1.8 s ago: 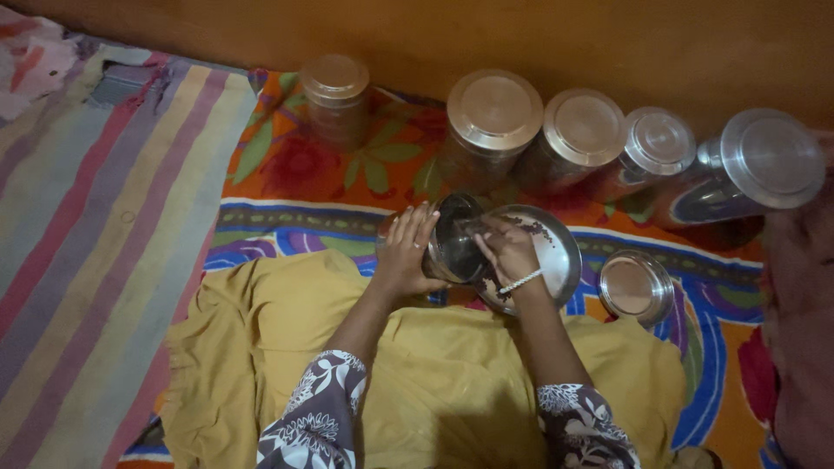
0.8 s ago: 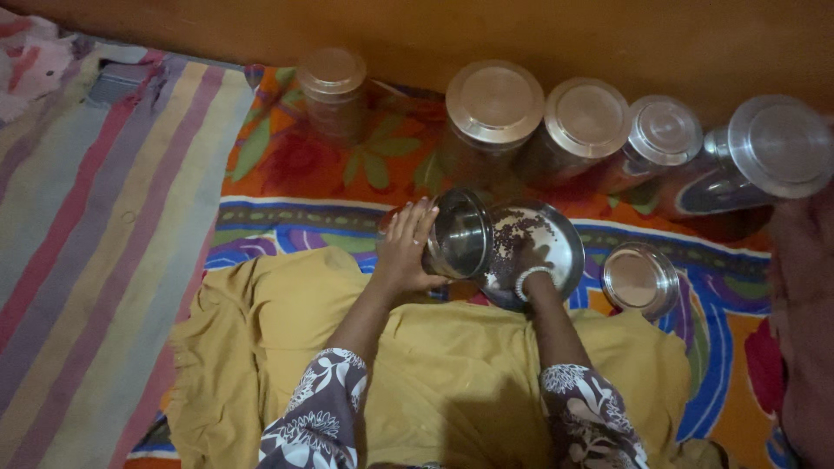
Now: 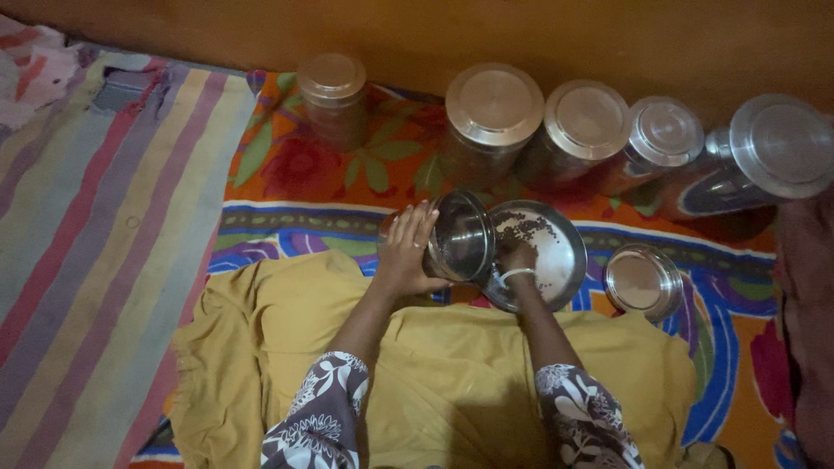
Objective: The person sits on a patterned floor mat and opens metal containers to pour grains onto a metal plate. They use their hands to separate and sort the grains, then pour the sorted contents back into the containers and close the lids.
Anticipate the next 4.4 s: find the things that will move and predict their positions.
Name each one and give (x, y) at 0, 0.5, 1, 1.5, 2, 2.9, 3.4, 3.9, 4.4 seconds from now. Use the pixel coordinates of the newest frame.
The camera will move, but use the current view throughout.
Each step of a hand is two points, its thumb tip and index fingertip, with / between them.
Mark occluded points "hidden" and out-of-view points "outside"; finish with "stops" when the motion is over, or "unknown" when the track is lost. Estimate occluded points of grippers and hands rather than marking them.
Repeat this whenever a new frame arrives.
dark grains: (511, 245) (510, 253) (514, 248) (511, 245) (505, 248) (515, 257) (510, 242) (511, 264) (510, 249)
right hand: (497, 252)/(495, 246) (527, 224)/(525, 218) (520, 222)/(514, 214) (474, 268)/(503, 226) (470, 266)/(474, 248) (536, 222)/(537, 233) (460, 226)/(447, 225) (509, 300)/(535, 242) (476, 274)/(497, 231)

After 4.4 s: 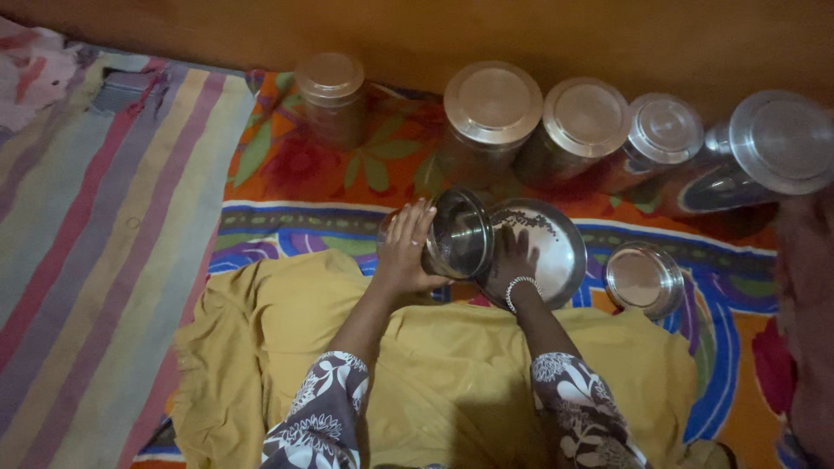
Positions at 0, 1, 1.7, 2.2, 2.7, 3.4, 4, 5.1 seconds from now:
right hand: (475, 274)/(496, 231) (502, 236)/(509, 243) (478, 192)/(470, 201) (511, 215)/(510, 209) (509, 273)/(525, 253) (517, 229)/(527, 209) (491, 250)/(497, 230) (515, 235)/(516, 239)

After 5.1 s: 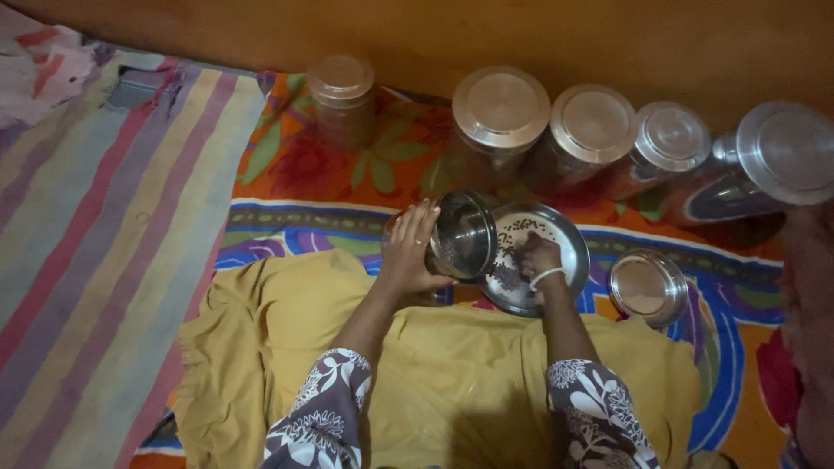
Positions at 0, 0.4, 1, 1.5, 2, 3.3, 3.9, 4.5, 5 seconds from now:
dark grains: (515, 264) (512, 262) (509, 267) (510, 271) (510, 265) (499, 260) (502, 252) (510, 261) (504, 266)
right hand: (520, 241)/(520, 245) (529, 204)/(528, 210) (515, 204)/(507, 203) (521, 294)/(529, 284) (515, 296)/(510, 294) (471, 276)/(472, 260) (489, 255)/(493, 250) (514, 202)/(514, 217) (517, 201)/(511, 196)

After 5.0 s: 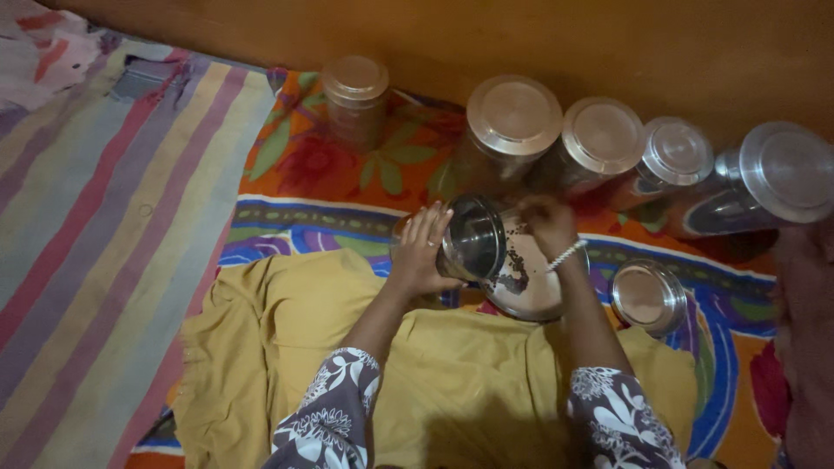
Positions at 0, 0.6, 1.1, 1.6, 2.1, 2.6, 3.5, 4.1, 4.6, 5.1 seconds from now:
dark grains: (515, 274) (520, 257) (509, 276) (506, 269) (503, 272) (507, 271) (518, 282) (510, 275) (501, 271) (506, 260)
right hand: (526, 211)/(519, 206) (501, 261)/(521, 234) (491, 294)/(514, 247) (478, 277)/(478, 265) (475, 274)/(476, 264) (496, 266)/(500, 263) (506, 222)/(498, 215) (508, 278)/(511, 264) (476, 279)/(487, 244) (483, 257)/(492, 250)

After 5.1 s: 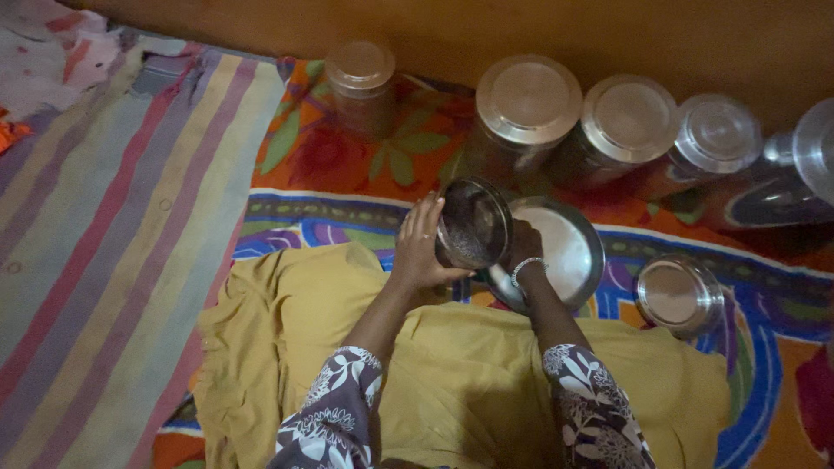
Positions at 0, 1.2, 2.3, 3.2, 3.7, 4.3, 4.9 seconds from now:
dark grains: (517, 250) (553, 250) (552, 249) (523, 257) (511, 259) (508, 268) (526, 259)
right hand: (494, 246)/(504, 238) (503, 256)/(537, 227) (503, 254)/(545, 230) (473, 262)/(489, 220) (475, 261)/(482, 242) (479, 270)/(484, 263) (535, 210)/(527, 212)

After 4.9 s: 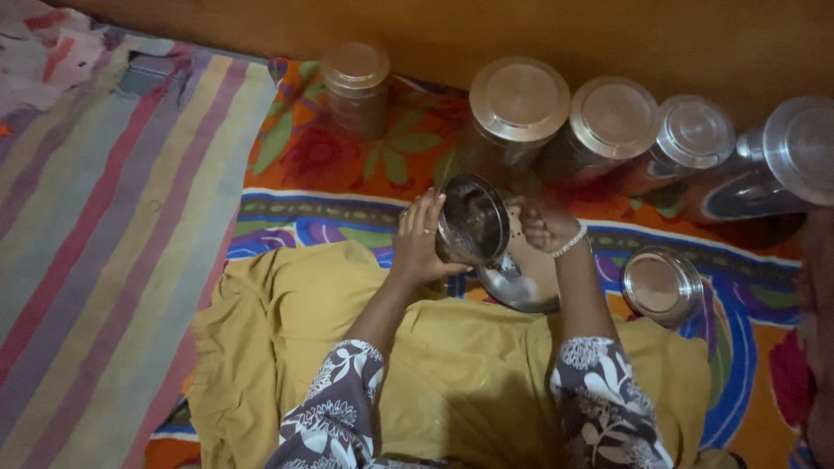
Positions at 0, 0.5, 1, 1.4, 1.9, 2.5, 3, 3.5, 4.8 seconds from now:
dark grains: (519, 251) (507, 267) (512, 265) (512, 265) (518, 244) (517, 265) (506, 271) (525, 273) (507, 259)
right hand: (525, 204)/(518, 206) (459, 209)/(471, 208) (526, 188)/(526, 183) (559, 241)/(561, 228) (479, 231)/(480, 222) (558, 233)/(557, 218) (489, 283)/(491, 283) (536, 283)/(536, 262) (472, 259)/(471, 235)

